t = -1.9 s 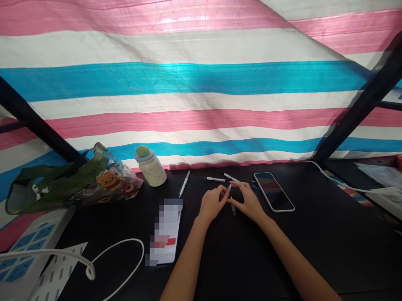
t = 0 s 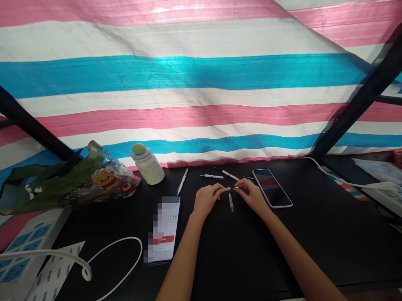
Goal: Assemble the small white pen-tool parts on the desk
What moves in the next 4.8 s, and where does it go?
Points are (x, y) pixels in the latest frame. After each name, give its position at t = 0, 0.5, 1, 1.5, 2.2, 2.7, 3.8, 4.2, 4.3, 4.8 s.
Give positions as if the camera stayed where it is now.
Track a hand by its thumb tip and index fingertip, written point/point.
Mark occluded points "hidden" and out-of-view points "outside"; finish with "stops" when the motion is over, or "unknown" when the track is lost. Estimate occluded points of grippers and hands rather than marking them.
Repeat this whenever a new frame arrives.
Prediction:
short white pen barrel with grey grip: (227, 190) (228, 191) (230, 191) (229, 192) (230, 191) (223, 193) (224, 202) stops
short white pen barrel with grey grip: (231, 202) (231, 202) (231, 202) (231, 202) (231, 202) (231, 202) (230, 189) stops
left hand: (225, 190)/(225, 192) (226, 193)/(227, 191) (227, 194)/(229, 192) (228, 194)/(228, 192) (227, 194)/(227, 191) (225, 198)/(226, 191) (227, 192)/(227, 191) stops
right hand: (235, 189)/(236, 188) (233, 191)/(233, 190) (234, 189)/(235, 195) (234, 190)/(235, 195) (235, 191)/(235, 194) (231, 202)/(229, 187) (236, 189)/(233, 191) (235, 191)/(236, 197) stops

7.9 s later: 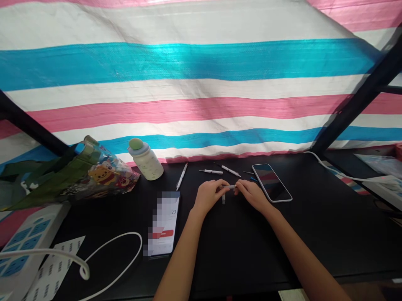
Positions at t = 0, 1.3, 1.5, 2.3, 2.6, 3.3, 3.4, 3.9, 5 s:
short white pen barrel with grey grip: (224, 197) (224, 197) (224, 197) (224, 197) (224, 197) (224, 196) (224, 196) (229, 191) (230, 186)
short white pen barrel with grey grip: (231, 186) (230, 185) (230, 186) (229, 187) (230, 187) (217, 189) (217, 189) (221, 197) (230, 196)
left hand: (229, 189)/(229, 187) (228, 187)/(227, 186) (228, 188)/(227, 187) (227, 190)/(226, 189) (228, 191)/(226, 190) (219, 193)/(221, 189) (219, 194)/(221, 189) (220, 193)/(223, 190) (231, 193)/(228, 190)
right hand: (236, 184)/(236, 192) (235, 186)/(236, 191) (236, 186)/(237, 191) (235, 187)/(235, 190) (236, 185)/(237, 190) (228, 197)/(223, 196) (227, 199)/(224, 199) (233, 197)/(230, 195) (232, 189)/(232, 181)

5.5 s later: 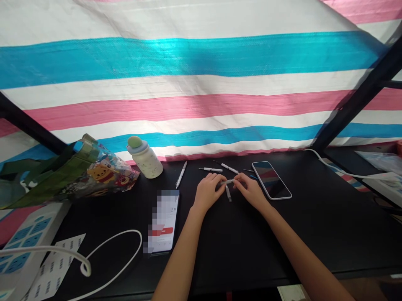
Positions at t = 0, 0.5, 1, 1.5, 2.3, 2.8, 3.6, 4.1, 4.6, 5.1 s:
right hand: (234, 182)/(234, 184) (233, 185)/(233, 186) (234, 185)/(234, 188) (234, 186)/(233, 187) (235, 187)/(234, 185) (235, 184)/(235, 187) (235, 184)/(235, 187) (234, 183)/(233, 183) (234, 185)/(233, 184) (235, 182)/(239, 192)

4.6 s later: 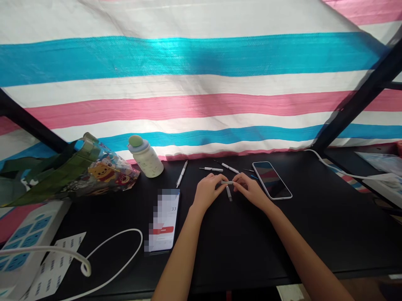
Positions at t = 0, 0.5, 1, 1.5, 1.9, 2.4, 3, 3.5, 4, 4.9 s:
short white pen barrel with grey grip: (230, 182) (233, 185) (223, 183) (222, 189) (228, 187) (232, 189) stops
short white pen barrel with grey grip: (229, 193) (229, 193) (229, 193) (229, 188) (232, 185) (232, 182) (231, 182) stops
right hand: (234, 184)/(233, 184) (236, 181)/(239, 191) (234, 186)/(232, 185) (230, 196)/(230, 194) (233, 188)/(230, 178) (232, 184)/(234, 177) (236, 179)/(238, 188) (237, 180)/(235, 183) (236, 182)/(234, 183) (237, 184)/(237, 182)

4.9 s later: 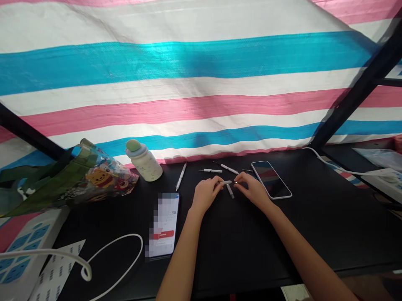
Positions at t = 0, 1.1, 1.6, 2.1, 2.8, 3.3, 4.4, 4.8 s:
short white pen barrel with grey grip: (228, 182) (227, 186) (229, 186) (229, 185) (228, 183) (229, 185) (221, 188) (224, 193)
right hand: (236, 185)/(236, 183) (235, 187)/(233, 186) (236, 182)/(235, 190) (235, 183)/(236, 190) (235, 184)/(233, 185) (235, 183)/(237, 193) (234, 190)/(228, 181) (231, 189)/(230, 178)

